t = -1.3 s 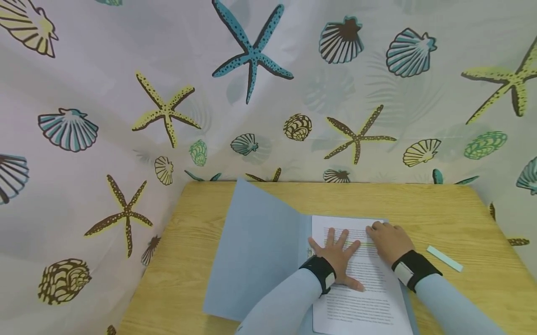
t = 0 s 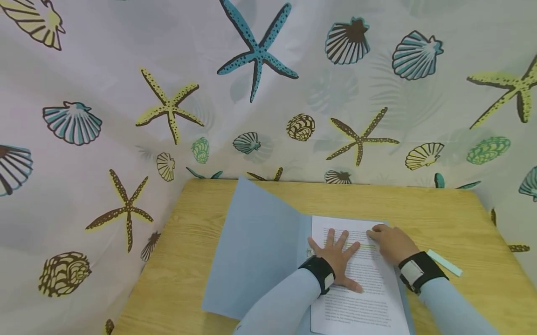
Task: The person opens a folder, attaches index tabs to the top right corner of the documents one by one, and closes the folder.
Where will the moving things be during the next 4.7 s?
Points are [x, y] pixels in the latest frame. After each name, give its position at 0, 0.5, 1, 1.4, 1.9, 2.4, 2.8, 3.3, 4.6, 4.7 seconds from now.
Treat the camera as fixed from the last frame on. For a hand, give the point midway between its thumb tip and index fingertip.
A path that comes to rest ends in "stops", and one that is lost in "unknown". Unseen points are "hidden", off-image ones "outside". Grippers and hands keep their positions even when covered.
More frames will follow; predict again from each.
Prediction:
right hand: [370, 235] [371, 230] [370, 229] [373, 232] [371, 236] [368, 232] [371, 235] [378, 262] stops

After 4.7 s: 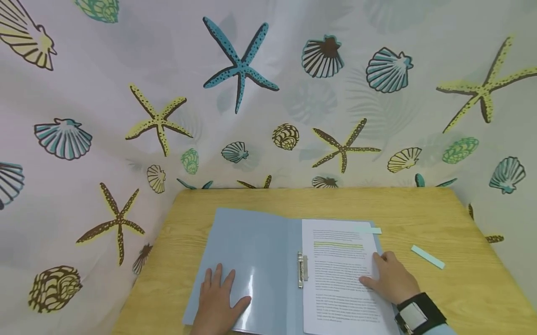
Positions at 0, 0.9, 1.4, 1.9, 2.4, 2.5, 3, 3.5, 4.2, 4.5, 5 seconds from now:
printed page with yellow highlighting: [345, 276] [343, 274] [344, 275] [343, 276] [343, 275] [343, 275] [347, 273] [343, 270] [317, 263] [287, 266] [280, 271]
pale blue index tab: [370, 231] [370, 231] [370, 231] [370, 231] [370, 231] [370, 231] [371, 225] [365, 211] [296, 209] [259, 208] [252, 217]
left hand: [245, 278] [244, 276] [245, 276] [245, 278] [245, 279] [245, 279] [246, 277] [248, 280] [254, 263] [278, 265] [288, 275]
right hand: [365, 263] [363, 263] [370, 261] [365, 267] [364, 266] [365, 264] [377, 248] [354, 262] [313, 262] [301, 266] [300, 275]

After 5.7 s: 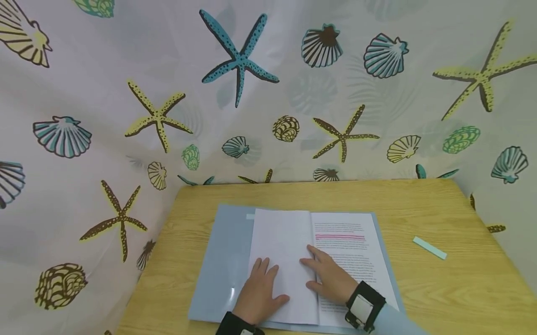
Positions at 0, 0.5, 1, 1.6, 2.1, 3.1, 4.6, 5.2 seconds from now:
pad of pale blue index tabs: [430, 248] [430, 248] [430, 248] [430, 248] [430, 248] [427, 247] [326, 268] [328, 265]
left hand: [284, 275] [283, 276] [283, 273] [287, 271] [291, 271] [284, 252] [323, 266] [321, 263]

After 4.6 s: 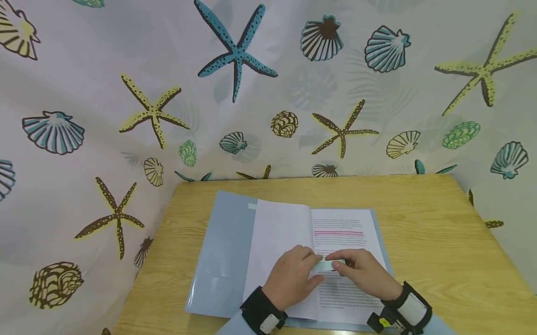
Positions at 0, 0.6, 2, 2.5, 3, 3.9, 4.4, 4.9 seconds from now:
pad of pale blue index tabs: [325, 266] [327, 262] [335, 249] [337, 248] [337, 246] [343, 239] [371, 228] [403, 239]
left hand: [322, 263] [320, 260] [325, 252] [335, 251] [330, 253] [329, 260] [327, 262] [324, 265]
right hand: [326, 256] [331, 251] [337, 248] [337, 247] [336, 244] [346, 235] [374, 222] [398, 224]

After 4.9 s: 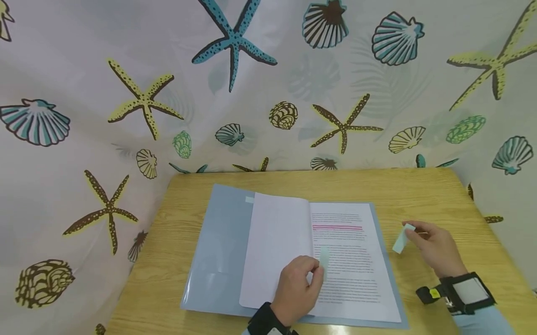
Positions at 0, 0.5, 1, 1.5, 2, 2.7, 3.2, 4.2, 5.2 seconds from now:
pale blue index tab: [324, 263] [324, 267] [324, 268] [325, 265] [327, 263] [330, 269] [351, 235] [363, 210] [358, 211]
left hand: [322, 265] [322, 269] [321, 270] [323, 265] [326, 264] [328, 266] [332, 258] [356, 269] [351, 282]
right hand: [399, 223] [398, 232] [402, 231] [349, 239] [325, 251] [325, 258] [349, 230] [360, 202] [354, 207]

